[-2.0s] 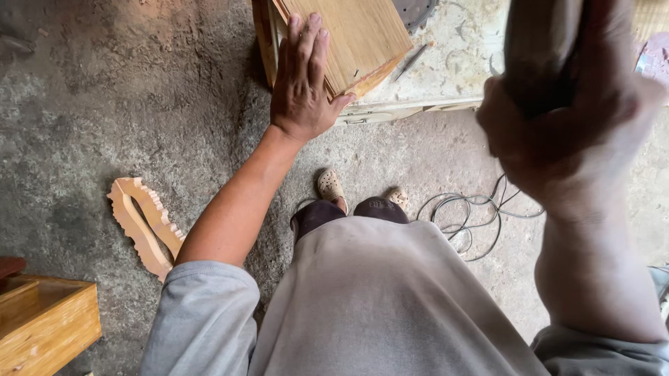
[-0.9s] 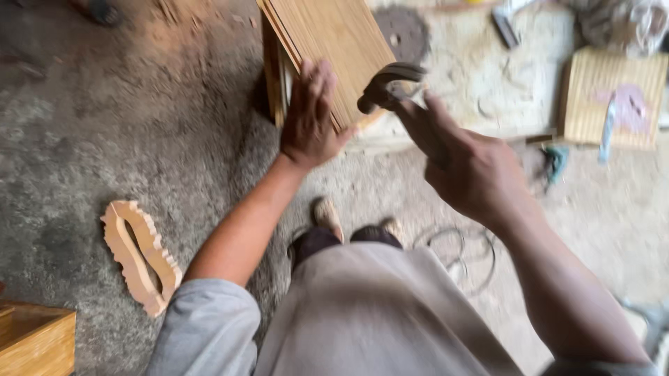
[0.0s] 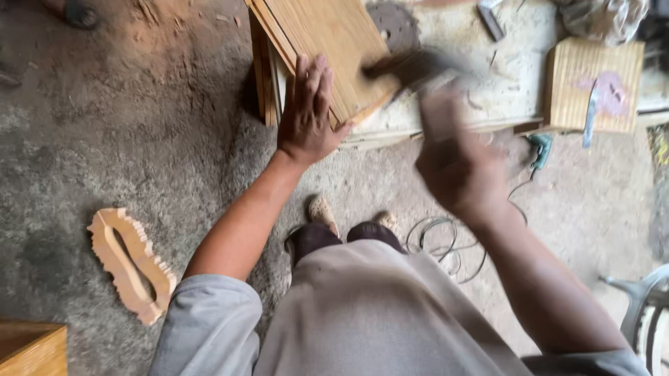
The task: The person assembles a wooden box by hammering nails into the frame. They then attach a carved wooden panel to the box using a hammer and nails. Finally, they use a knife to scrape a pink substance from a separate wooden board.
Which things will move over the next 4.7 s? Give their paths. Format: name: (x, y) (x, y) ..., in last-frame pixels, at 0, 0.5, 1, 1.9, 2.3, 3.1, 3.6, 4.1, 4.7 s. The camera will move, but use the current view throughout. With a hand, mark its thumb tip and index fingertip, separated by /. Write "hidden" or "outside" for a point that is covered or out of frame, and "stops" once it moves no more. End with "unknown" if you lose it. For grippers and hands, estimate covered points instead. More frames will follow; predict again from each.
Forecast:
claw hammer: (429, 89) (401, 122) (524, 170) (535, 175) (472, 134) (439, 92) (408, 80) (426, 47) (393, 77)
wooden box frame: (324, 54) (327, 63) (276, 38) stops
small nail: hidden hidden hidden hidden (318, 74) (342, 88) (345, 91) (346, 79) hidden
left hand: (355, 124)/(325, 69) (355, 138)/(332, 78) (415, 120)/(414, 118) (462, 118)/(460, 117) (326, 72)/(329, 66) (344, 89)/(342, 86) (345, 92)/(344, 87) (345, 80)/(341, 78) (343, 65)/(341, 59)
right hand: (441, 132)/(432, 85) (418, 168)/(393, 120) (515, 194)/(533, 156) (539, 200)/(545, 171) (479, 166)/(484, 120) (440, 149)/(464, 77) (428, 126)/(430, 58) (441, 105)/(459, 30) (418, 117)/(413, 41)

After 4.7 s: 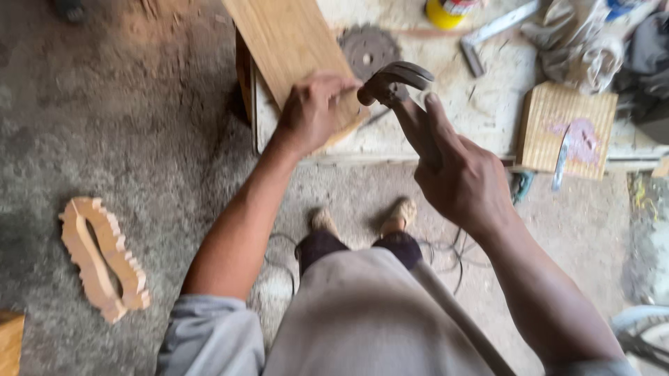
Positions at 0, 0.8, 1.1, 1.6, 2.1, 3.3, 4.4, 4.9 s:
claw hammer: (410, 113) (459, 100) (458, 126) (473, 144) (458, 148) (449, 138) (340, 165) (339, 166)
wooden box frame: (291, 50) (291, 50) (297, 68) (297, 50) (315, 27) (331, 53) (314, 65) (326, 56)
left hand: (358, 92)/(357, 85) (305, 62)/(303, 41) (270, 1)/(220, 3) (286, 9)/outside outside/(249, 2) (298, 161)/(264, 176) (313, 162)/(277, 176) (315, 163)/(281, 176)
right hand: (430, 153)/(433, 83) (453, 156)/(471, 85) (457, 163)/(469, 106) (475, 169)/(474, 127) (463, 177)/(462, 135) (466, 166)/(442, 121) (374, 184)/(346, 158) (371, 187)/(337, 151)

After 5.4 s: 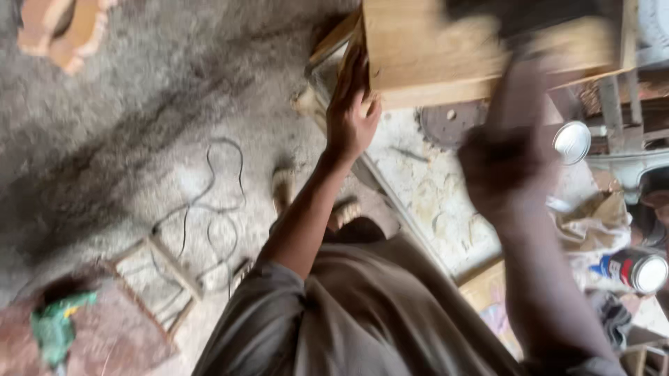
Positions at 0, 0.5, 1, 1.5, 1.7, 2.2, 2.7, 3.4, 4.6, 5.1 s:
claw hammer: (523, 73) (459, 92) (547, 69) (454, 118) (591, 60) (458, 115) (551, 167) (430, 249) (395, 270) (381, 292)
wooden box frame: (476, 52) (503, 70) (500, 47) (500, 46) (492, 37) (515, 34) (567, 41) (517, 4) (524, 8) (524, 8)
dark metal nail punch: (410, 154) (410, 154) (410, 154) (410, 154) (410, 154) (410, 154) (410, 154) (410, 154) (410, 154) (438, 119)
left hand: (378, 101)/(366, 66) (385, 99)/(373, 57) (400, 99)/(356, 43) (405, 106)/(359, 45) (404, 104)/(360, 43) (417, 106)/(373, 44) (418, 83)/outside (412, 73)/(412, 13) (431, 161)/(439, 160) (426, 162)/(443, 163)
right hand: (472, 136)/(488, 77) (462, 132)/(491, 60) (488, 136)/(514, 67) (456, 149)/(476, 94) (526, 138)/(598, 87) (456, 147)/(456, 82) (517, 209)/(584, 165) (415, 265)/(447, 245) (377, 283)/(404, 275) (363, 304)/(389, 293)

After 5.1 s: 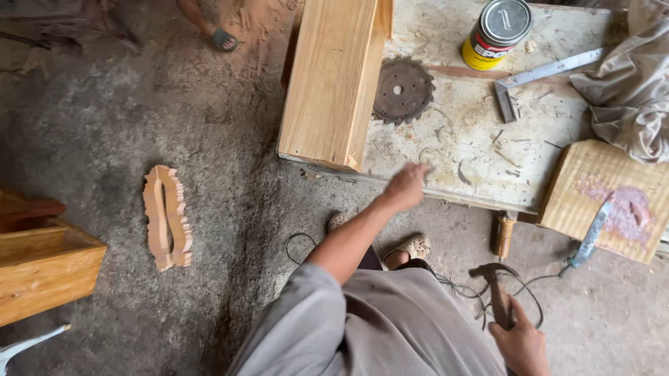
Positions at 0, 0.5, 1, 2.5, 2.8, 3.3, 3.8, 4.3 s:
claw hammer: (500, 299) (475, 267) (346, 238) (366, 271) (336, 267) (335, 285) (263, 210) (237, 194)
dark metal nail punch: (381, 152) (324, 143) (331, 152) (341, 158) (340, 171) (303, 158) (312, 157) (309, 158)
left hand: (419, 182)/(433, 169) (326, 156)/(328, 153) (328, 173)/(328, 165) (332, 179)/(345, 168) (336, 172)/(338, 163) (302, 172)/(305, 171) (310, 167)/(311, 168) (308, 169)/(309, 170)
right hand: (491, 322)/(511, 294) (460, 284)/(488, 258) (367, 268)/(396, 224) (353, 262)/(375, 208) (359, 274)/(403, 226) (347, 316)/(384, 272) (310, 242)/(306, 203) (302, 232)/(287, 179)

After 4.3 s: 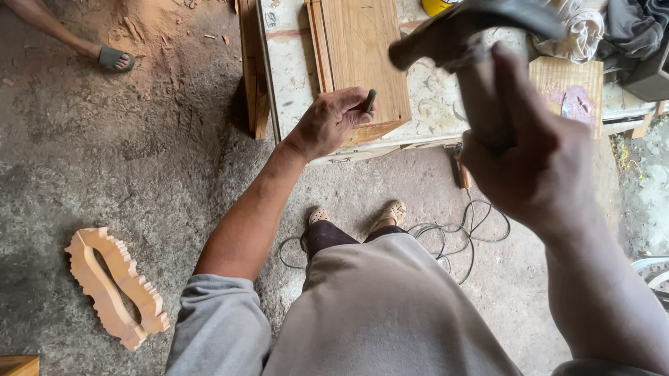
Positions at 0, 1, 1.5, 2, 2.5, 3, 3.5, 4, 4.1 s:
claw hammer: (481, 84) (440, 112) (518, 147) (504, 108) (523, 76) (486, 26) (399, 25) stops
wooden box frame: (361, 54) (361, 54) (361, 54) (329, 34) (311, 53) (280, 68) (266, 85) (339, 65) (311, 33)
dark metal nail punch: (369, 101) (371, 106) (358, 93) (351, 13) (269, 32) (206, 73) (188, 105) (271, 113) (249, 103)
left hand: (371, 113)/(375, 112) (370, 117)/(369, 119) (361, 97)/(357, 101) (367, 32)/(342, 13) (290, 77)/(252, 28) (236, 99)/(209, 68) (216, 126)/(185, 102) (283, 116)/(282, 123) (259, 113)/(263, 114)
right hand: (478, 131)/(496, 62) (460, 156)/(456, 86) (487, 180)/(509, 133) (459, 157)/(456, 130) (457, 145)/(454, 125) (415, 107)/(419, 88) (332, 101)/(329, 98) (351, 66)/(361, 28) (318, 78)/(315, 40)

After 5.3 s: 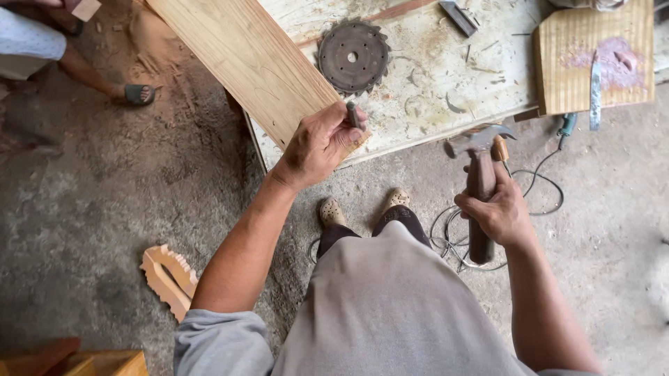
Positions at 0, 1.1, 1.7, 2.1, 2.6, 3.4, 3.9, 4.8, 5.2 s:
claw hammer: (481, 178) (419, 211) (411, 199) (419, 235) (372, 228) (507, 272) (376, 210) (530, 216) (569, 233)
dark metal nail punch: (352, 115) (360, 143) (356, 140) (326, 154) (337, 154) (346, 152) (348, 142) (443, 107) (441, 118)
left hand: (362, 132)/(362, 124) (356, 157)/(355, 146) (352, 148)/(353, 144) (326, 173)/(327, 168) (336, 168)/(337, 162) (343, 160)/(344, 158) (345, 158)/(348, 150) (445, 123)/(438, 118) (417, 90)/(416, 89)
right hand: (457, 202)/(470, 173) (453, 220)/(445, 186) (443, 222)/(459, 171) (421, 252)/(445, 210) (401, 214)/(395, 206) (438, 257)/(450, 227) (427, 220)/(422, 164) (518, 245)/(524, 218) (558, 256)/(567, 235)

